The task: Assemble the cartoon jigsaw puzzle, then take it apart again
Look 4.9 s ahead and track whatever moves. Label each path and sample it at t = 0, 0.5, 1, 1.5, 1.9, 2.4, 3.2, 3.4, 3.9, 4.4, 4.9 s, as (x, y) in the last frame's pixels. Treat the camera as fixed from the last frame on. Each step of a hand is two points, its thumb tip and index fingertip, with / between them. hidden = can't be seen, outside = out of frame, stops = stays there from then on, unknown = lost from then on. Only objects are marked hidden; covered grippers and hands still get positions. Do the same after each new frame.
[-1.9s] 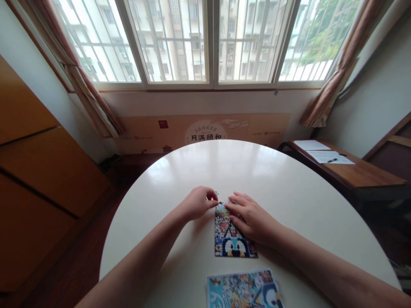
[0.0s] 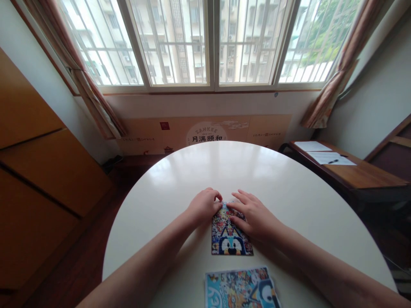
small jigsaw piece: (222, 204) (222, 205) (222, 205) (221, 203) (211, 189) (200, 192) hidden hidden hidden hidden hidden
left hand: (220, 204)/(222, 203) (220, 203)/(222, 202) (221, 206)/(222, 204) (219, 206)/(221, 201) (211, 190)/(212, 189) (200, 189)/(201, 187) (222, 207)/(222, 206) (221, 207)/(221, 204) (217, 198)/(220, 199) (222, 204)/(224, 201) (226, 210)/(226, 209)

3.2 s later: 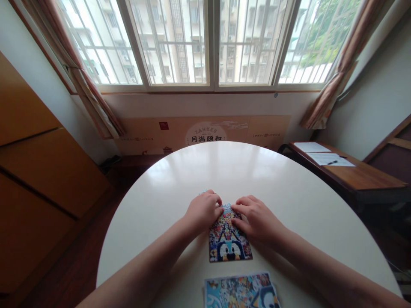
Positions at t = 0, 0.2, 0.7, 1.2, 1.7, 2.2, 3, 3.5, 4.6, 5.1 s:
small jigsaw piece: (223, 209) (223, 208) (223, 207) (223, 207) (226, 211) (210, 188) hidden hidden hidden hidden
small jigsaw piece: hidden hidden hidden hidden hidden hidden hidden (226, 206) (203, 188) (196, 194)
left hand: (221, 209)/(221, 208) (221, 209)/(220, 206) (216, 200)/(219, 201) (221, 206)/(223, 203) (226, 213)/(225, 211) (208, 188)/(207, 192) (214, 194)/(214, 194) (224, 206)/(225, 204) (204, 189)/(204, 189) (195, 192)/(195, 193)
right hand: (234, 220)/(231, 213) (234, 220)/(231, 213) (233, 219)/(231, 215) (233, 220)/(231, 215) (234, 219)/(230, 215) (233, 220)/(231, 216) (231, 219)/(229, 205) (238, 233)/(231, 214) (238, 232)/(232, 215) (241, 223)/(235, 214)

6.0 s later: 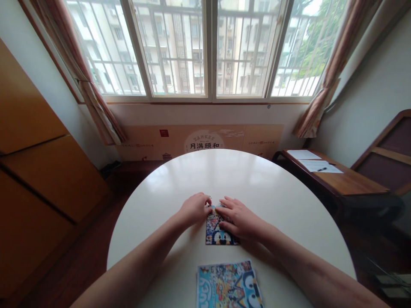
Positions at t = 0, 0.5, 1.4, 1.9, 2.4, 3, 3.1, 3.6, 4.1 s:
small jigsaw piece: (212, 208) (212, 207) (212, 207) (213, 207) (212, 206) (212, 206) (211, 207) (197, 193) (191, 195)
left hand: (211, 209)/(211, 207) (209, 208)/(211, 206) (210, 205)/(212, 206) (209, 205)/(212, 206) (210, 205)/(212, 206) (208, 205)/(212, 207) (208, 205)/(211, 207) (195, 193)/(197, 193) (192, 194)/(192, 193)

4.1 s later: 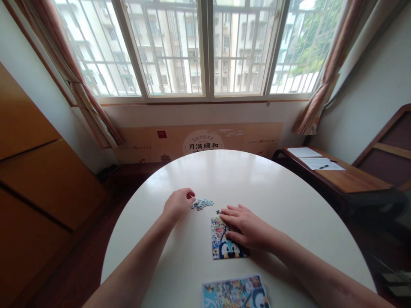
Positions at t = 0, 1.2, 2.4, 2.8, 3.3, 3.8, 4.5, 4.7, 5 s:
small jigsaw piece: (218, 212) (218, 214) (203, 195) (191, 198) (191, 201) hidden hidden hidden hidden
left hand: (193, 199)/(194, 199) (214, 214)/(218, 216) (197, 195)/(200, 197) (190, 197)/(192, 199) (190, 199)/(192, 199) (222, 216)/(223, 212) (225, 219)/(225, 214) stops
right hand: (228, 236)/(217, 217) (229, 236)/(217, 217) (229, 236)/(219, 218) (228, 233)/(220, 216) (234, 224)/(228, 208) (239, 227)/(233, 218) (234, 228)/(229, 218) stops

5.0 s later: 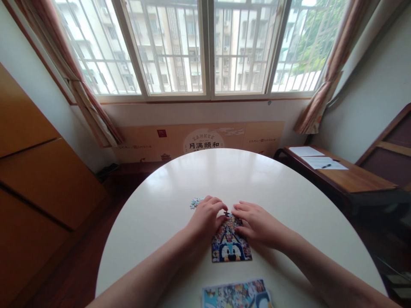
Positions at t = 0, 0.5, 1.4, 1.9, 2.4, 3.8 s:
small jigsaw piece: (227, 214) (218, 206) (195, 200) hidden hidden hidden
small jigsaw piece: hidden hidden (228, 217) (228, 217) (227, 216) (212, 200)
left hand: (224, 217)/(228, 213) (216, 205)/(220, 206) (195, 198)/(199, 197) (209, 203)/(213, 205) (225, 220)/(226, 218) (208, 199)/(211, 200)

